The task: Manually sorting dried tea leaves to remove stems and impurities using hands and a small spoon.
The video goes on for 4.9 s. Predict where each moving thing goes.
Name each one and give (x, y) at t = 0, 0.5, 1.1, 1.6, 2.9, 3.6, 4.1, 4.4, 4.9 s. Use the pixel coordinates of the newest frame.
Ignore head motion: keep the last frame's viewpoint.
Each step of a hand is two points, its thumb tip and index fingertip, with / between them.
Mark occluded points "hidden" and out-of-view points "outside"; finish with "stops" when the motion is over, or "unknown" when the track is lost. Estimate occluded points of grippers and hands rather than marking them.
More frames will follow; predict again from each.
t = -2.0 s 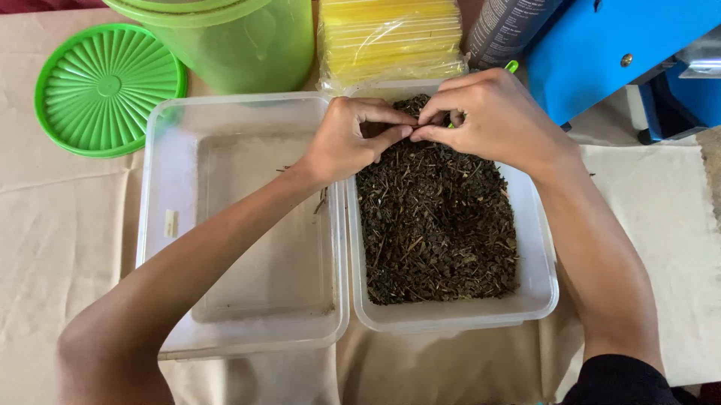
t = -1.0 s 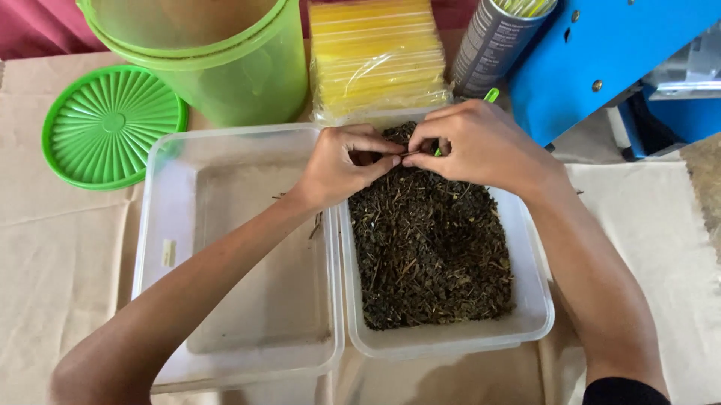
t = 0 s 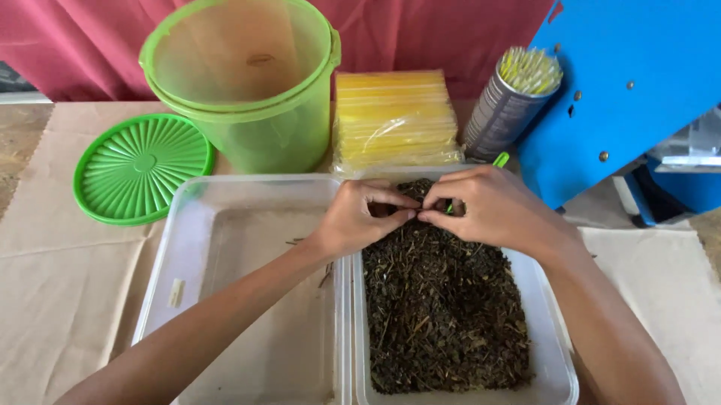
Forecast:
thin brown tea stem: (418, 210) (418, 210) (418, 211) (419, 201) (421, 207) (423, 206) (424, 206) (423, 202) (363, 223)
left hand: (413, 213)/(420, 206) (411, 213)/(420, 207) (412, 213)/(422, 204) (413, 204)/(419, 196) (415, 209)/(421, 200) (415, 206)/(421, 198) (416, 208)/(422, 200) (415, 204)/(422, 196) (354, 231)/(362, 217)
right hand: (426, 213)/(431, 215) (430, 217)/(431, 216) (429, 216)/(436, 215) (432, 201)/(435, 210) (430, 218)/(431, 220) (434, 210)/(435, 218) (437, 208)/(440, 220) (438, 204)/(441, 216) (371, 226)/(368, 222)

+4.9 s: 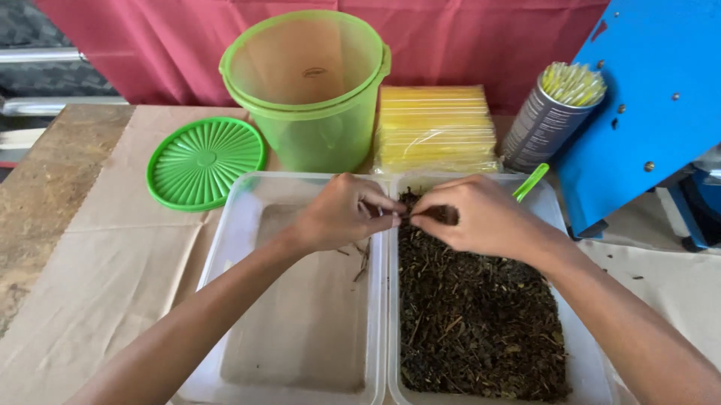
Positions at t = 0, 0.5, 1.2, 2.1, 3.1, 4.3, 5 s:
left hand: (395, 222)/(403, 210) (365, 241)/(367, 234) (463, 239)/(451, 237) (457, 219)/(463, 216) (455, 211)/(464, 208) (446, 201)/(450, 198) (450, 217)/(463, 207)
right hand: (412, 217)/(409, 215) (380, 235)/(377, 230) (473, 254)/(483, 232) (473, 229)/(466, 209) (467, 217)/(456, 212) (479, 213)/(471, 209) (462, 219)/(466, 217)

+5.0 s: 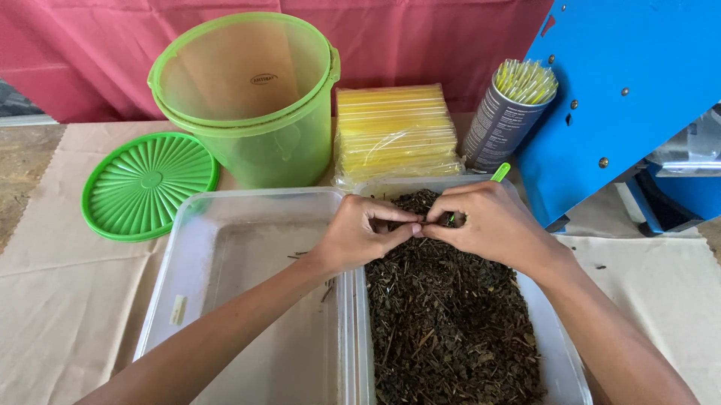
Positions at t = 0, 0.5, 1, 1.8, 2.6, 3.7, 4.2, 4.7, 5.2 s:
small bunch of tea stems: (420, 224) (421, 217) (418, 203) (413, 201) (419, 205) (414, 199) (344, 225) (310, 284) (310, 284)
left hand: (413, 229)/(425, 217) (408, 214)/(414, 206) (401, 206)/(406, 203) (407, 206)/(411, 204) (404, 207)/(410, 201) (408, 206)/(414, 198) (339, 232)/(344, 222) (322, 254)/(325, 246) (399, 234)/(399, 229)
right hand: (426, 230)/(429, 227) (434, 227)/(429, 226) (438, 224)/(428, 214) (434, 228)/(421, 182) (436, 234)/(420, 225) (422, 209)/(414, 201) (343, 234)/(339, 228) (330, 250)/(323, 249) (407, 232)/(396, 232)

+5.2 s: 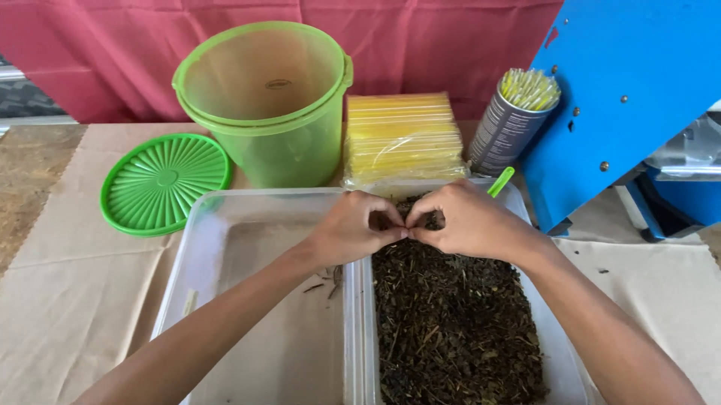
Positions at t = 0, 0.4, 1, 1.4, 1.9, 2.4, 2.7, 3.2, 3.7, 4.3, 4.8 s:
small green plastic spoon: (498, 185) (498, 185) (486, 207) (489, 209) (478, 217) (484, 208) (476, 277) (459, 242) (499, 200) (529, 217) (498, 221)
left hand: (405, 230)/(405, 227) (425, 221)/(435, 221) (409, 240)/(417, 233) (433, 249)/(437, 231) (431, 241)/(435, 239) (418, 212)/(417, 211) (415, 222)/(414, 219) (413, 215)/(417, 210) (409, 215)/(423, 206) (411, 209)/(412, 186) (418, 214)/(418, 209)
right hand: (413, 229)/(403, 229) (449, 226)/(441, 212) (492, 211)/(481, 194) (499, 213)/(494, 185) (465, 237)/(449, 225) (466, 200)/(469, 211) (450, 271)/(446, 274) (440, 237)/(419, 206) (476, 190)/(477, 187) (513, 201)/(498, 199) (479, 206)/(468, 208)

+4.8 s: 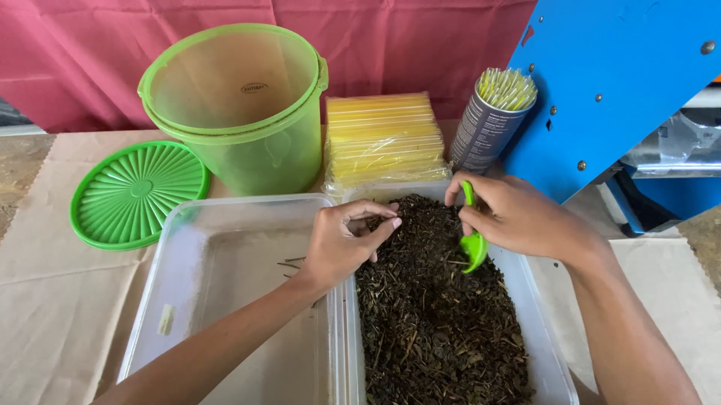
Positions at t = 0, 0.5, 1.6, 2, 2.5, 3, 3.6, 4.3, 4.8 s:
small green plastic spoon: (473, 231) (439, 205) (425, 223) (448, 293) (412, 281) (422, 244) (429, 288) (425, 239) (421, 225)
right hand: (459, 210)/(448, 212) (436, 196)/(429, 187) (437, 204)/(421, 184) (435, 278)/(422, 270) (410, 262)/(392, 234) (431, 216)/(410, 191) (423, 264)/(396, 241) (437, 208)/(416, 203) (441, 209)/(418, 183)

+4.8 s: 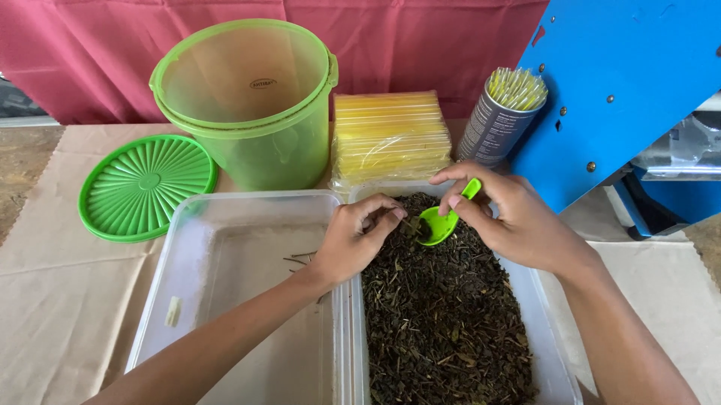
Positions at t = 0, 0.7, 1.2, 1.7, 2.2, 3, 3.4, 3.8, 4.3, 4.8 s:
small green plastic spoon: (448, 216) (484, 210) (481, 189) stops
left hand: (396, 213)/(406, 217) (406, 221)/(405, 217) (401, 219)/(405, 215) (405, 222)/(407, 215) (403, 216)/(402, 206) (377, 197)/(381, 205) (377, 197)/(379, 207) (374, 196)/(380, 200) (384, 204)/(387, 207) (388, 207)/(388, 212)
right hand: (451, 207)/(429, 181) (472, 192)/(464, 175) (459, 194)/(447, 153) (426, 253)/(430, 256) (438, 227)/(425, 222) (420, 217)/(404, 208) (442, 221)/(433, 207) (451, 207)/(439, 200) (461, 224)/(444, 207) (453, 229)/(442, 218)

